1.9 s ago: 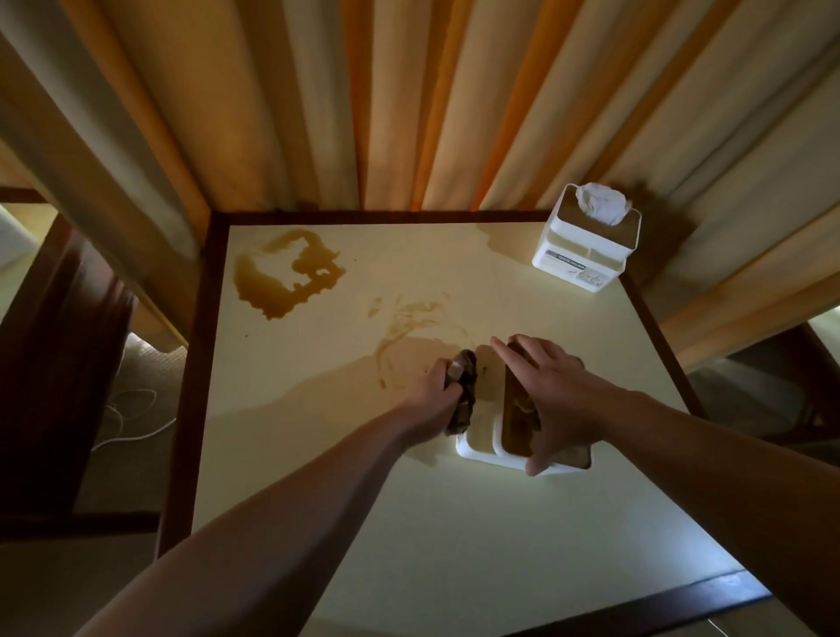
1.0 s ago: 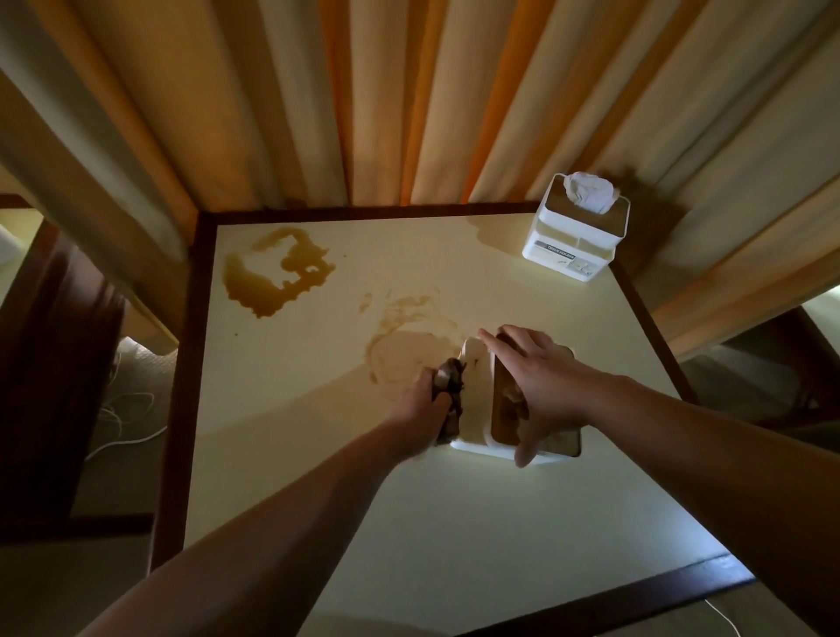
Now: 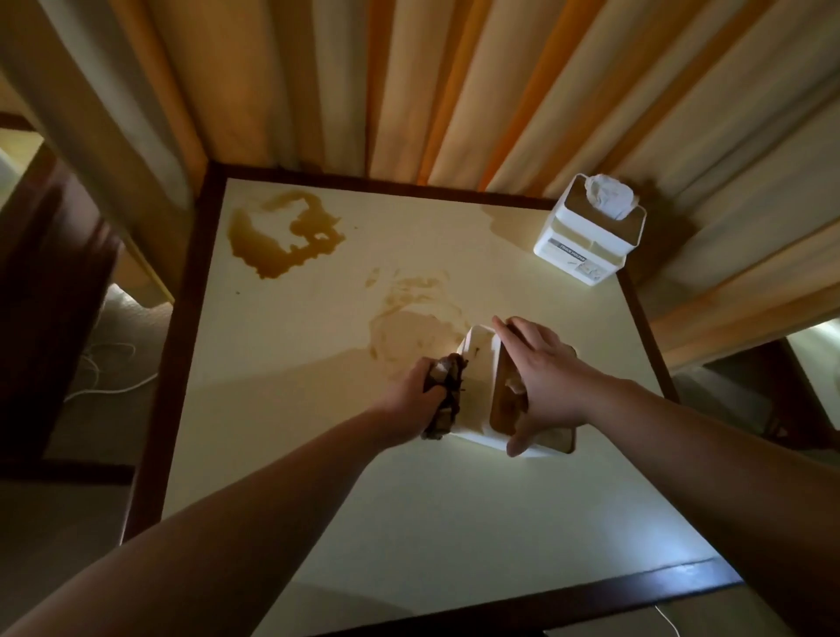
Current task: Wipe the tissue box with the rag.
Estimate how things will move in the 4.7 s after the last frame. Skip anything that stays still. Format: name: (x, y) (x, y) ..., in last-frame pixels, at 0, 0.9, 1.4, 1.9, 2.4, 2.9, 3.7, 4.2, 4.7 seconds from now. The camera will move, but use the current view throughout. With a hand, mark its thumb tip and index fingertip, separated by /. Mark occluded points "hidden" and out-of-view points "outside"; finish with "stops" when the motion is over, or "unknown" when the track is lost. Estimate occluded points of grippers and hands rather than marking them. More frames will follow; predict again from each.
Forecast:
white tissue box with wooden lid and stained tissue: (512, 395) (508, 397) (504, 396) (504, 398) (511, 399) (520, 401) (515, 389) (534, 370) (534, 374)
dark checkered rag: (444, 393) (458, 366) (440, 379) (454, 348) (429, 396) (381, 432) (374, 457) stops
left hand: (435, 388)/(446, 377) (466, 363)/(471, 329) (449, 383)/(453, 367) (453, 340)/(464, 321) (440, 394)/(449, 385) (372, 477)/(390, 436) (472, 437)/(485, 320) (492, 430)/(494, 318) (505, 408)/(493, 321)
right hand: (500, 453)/(491, 313) (497, 449)/(486, 334) (496, 449)/(488, 320) (497, 451)/(488, 323) (498, 454)/(489, 319) (512, 469)/(479, 326) (527, 457)/(577, 342) (579, 402)/(626, 340) (564, 430)/(610, 362)

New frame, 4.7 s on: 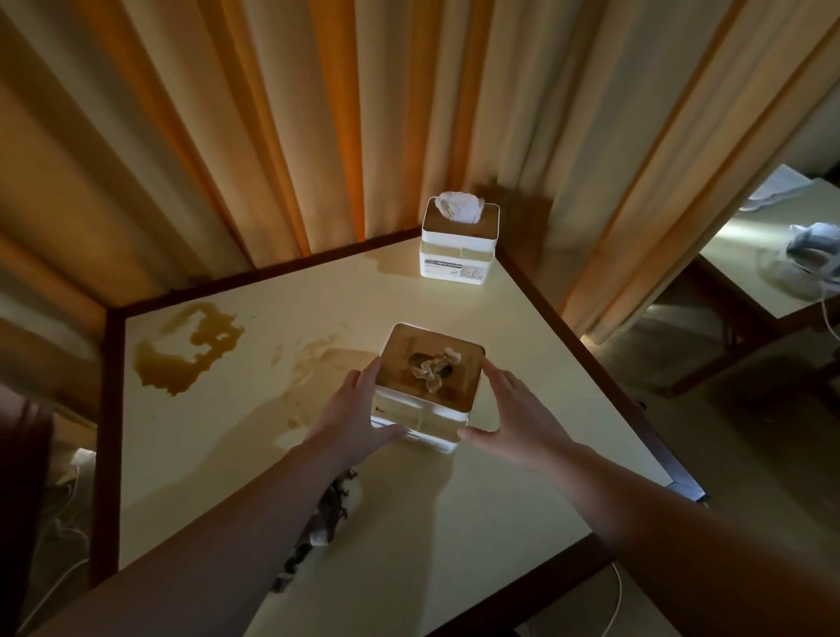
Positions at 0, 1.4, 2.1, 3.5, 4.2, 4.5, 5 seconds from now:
white tissue box with wooden lid and stained tissue: (428, 386) (451, 370) (454, 367) (448, 376) (448, 376) (448, 376) (462, 372)
dark checkered rag: (320, 524) (320, 524) (320, 524) (322, 529) (333, 536) (407, 472) (499, 413)
left hand: (409, 428)/(376, 355) (422, 364)/(403, 324) (369, 424)/(358, 394) (251, 556)/(258, 525) (268, 536)/(278, 510) (345, 465)/(354, 429) (436, 383)/(447, 342)
right hand: (460, 427)/(481, 351) (485, 359)/(491, 317) (442, 399)/(442, 351) (305, 570)/(288, 530) (316, 552)/(312, 510) (388, 493)/(398, 445) (498, 428)/(514, 386)

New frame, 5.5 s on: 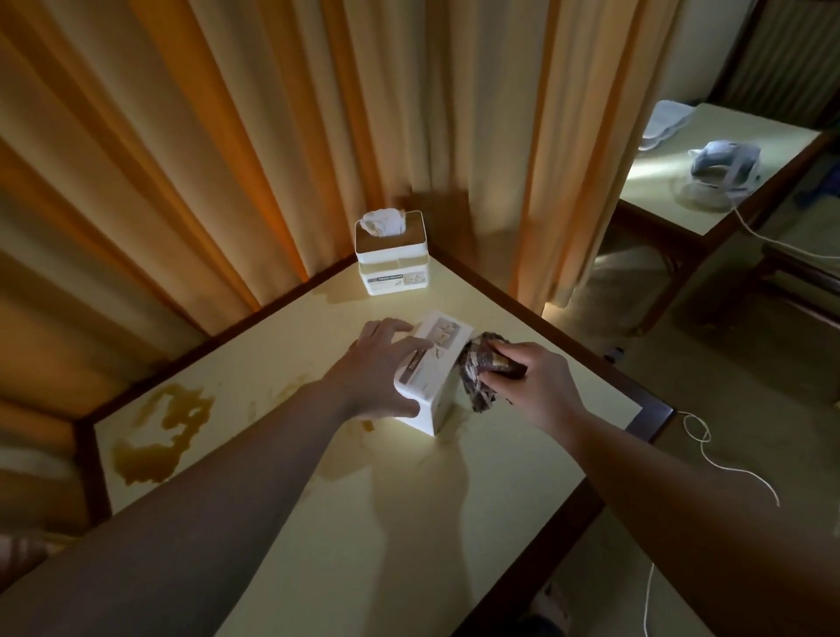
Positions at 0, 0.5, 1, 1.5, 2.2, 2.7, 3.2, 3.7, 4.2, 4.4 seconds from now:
dark checkered rag: (487, 368) (478, 356) (467, 375) (453, 419) (473, 362) (457, 434) (469, 349) (459, 401) (461, 381) (455, 424)
left hand: (416, 408)/(431, 339) (427, 399)/(456, 316) (426, 397)/(457, 314) (427, 402)/(456, 315) (434, 396)/(457, 312) stops
right hand: (483, 373)/(492, 341) (476, 355)/(483, 340) (469, 374)/(471, 354) (453, 423)/(457, 398) (476, 350)/(480, 338) (466, 434)/(463, 411) (474, 339)/(477, 325) (470, 390)/(467, 376) (468, 375)/(467, 361) (469, 420)/(458, 409)

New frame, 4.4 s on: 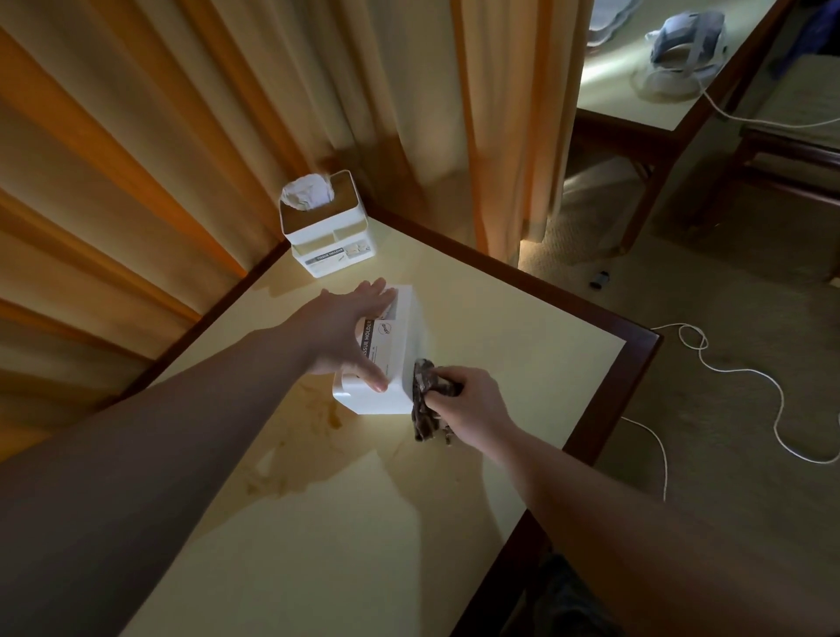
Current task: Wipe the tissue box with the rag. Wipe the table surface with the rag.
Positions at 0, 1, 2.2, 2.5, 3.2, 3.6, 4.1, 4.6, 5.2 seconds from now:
white tissue box with wooden lid and stained tissue: (381, 356) (382, 361) (393, 346) (388, 352) (271, 350) (184, 354) (187, 341) stops
dark checkered rag: (430, 399) (432, 363) (491, 405) stops
left hand: (387, 389)/(392, 283) (402, 379)/(387, 286) (388, 365)/(349, 305) (367, 353)/(314, 333) (274, 385)/(212, 376) (201, 400)/(142, 394) (201, 388)/(157, 378) (201, 420)/(151, 401) (300, 521)/(247, 506)
right hand: (435, 398)/(421, 389) (420, 367)/(431, 342) (403, 311)/(419, 267) (388, 321)/(405, 290) (283, 352)/(291, 296) (208, 366)/(215, 319) (210, 359)/(222, 318) (243, 361)/(244, 321) (415, 409)/(411, 381)

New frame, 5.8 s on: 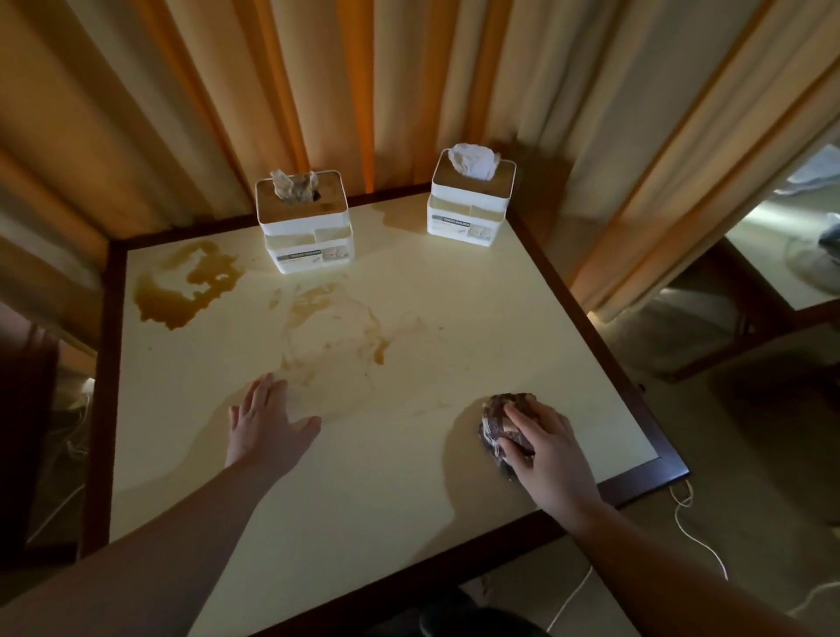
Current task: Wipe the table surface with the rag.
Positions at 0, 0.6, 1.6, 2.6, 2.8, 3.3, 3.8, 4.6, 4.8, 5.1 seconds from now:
dark checkered rag: (508, 427) (408, 345) (315, 293) (268, 341) (318, 359) (276, 367) (341, 340) (400, 357) (369, 401) (442, 410)
left hand: (316, 416)/(281, 381) (293, 417)/(256, 365) (274, 420)/(237, 345) (255, 432)/(222, 351) (245, 430)/(221, 357) (249, 436)/(218, 358) (255, 437)/(220, 359) (254, 439)/(228, 371) (250, 439)/(229, 378) (242, 444)/(220, 406)
right hand: (503, 449)/(508, 412) (399, 348)/(412, 323) (298, 295)/(303, 274) (256, 352)/(248, 335) (310, 378)/(302, 362) (264, 387)/(254, 369) (322, 348)/(324, 327) (382, 364)/(385, 341) (355, 422)/(353, 394) (432, 428)/(432, 397)

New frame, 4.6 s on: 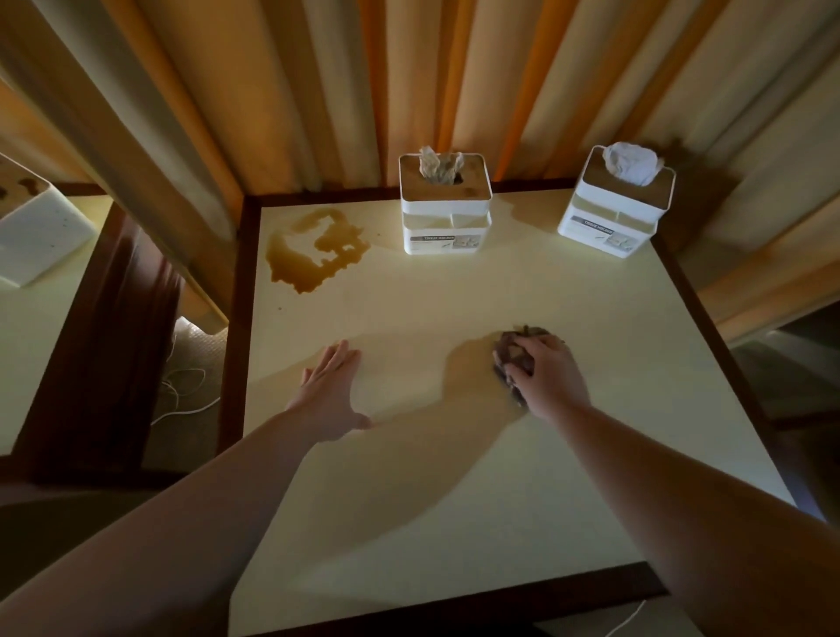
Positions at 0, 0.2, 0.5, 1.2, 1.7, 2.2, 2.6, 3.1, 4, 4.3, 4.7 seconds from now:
dark checkered rag: (518, 361) (488, 402) (564, 428) (342, 378) (301, 294) (358, 256) (338, 283) (330, 220) (274, 231) (325, 247) (264, 223)
left hand: (373, 418)/(353, 345) (368, 417)/(353, 352) (362, 420)/(343, 379) (271, 399)/(224, 355) (291, 325)/(247, 274) (305, 328)/(253, 270) (304, 328)/(256, 273) (303, 328)/(254, 269) (297, 323)/(249, 268) (301, 327)/(251, 275) (299, 329)/(240, 267)
right hand: (509, 367)/(512, 343) (480, 422)/(477, 393) (559, 444)/(558, 411) (331, 384)/(334, 355) (297, 299)/(303, 269) (350, 256)/(359, 234) (335, 300)/(333, 277) (322, 218)/(328, 201) (270, 242)/(264, 225) (323, 258)/(320, 239) (258, 226)/(256, 210)

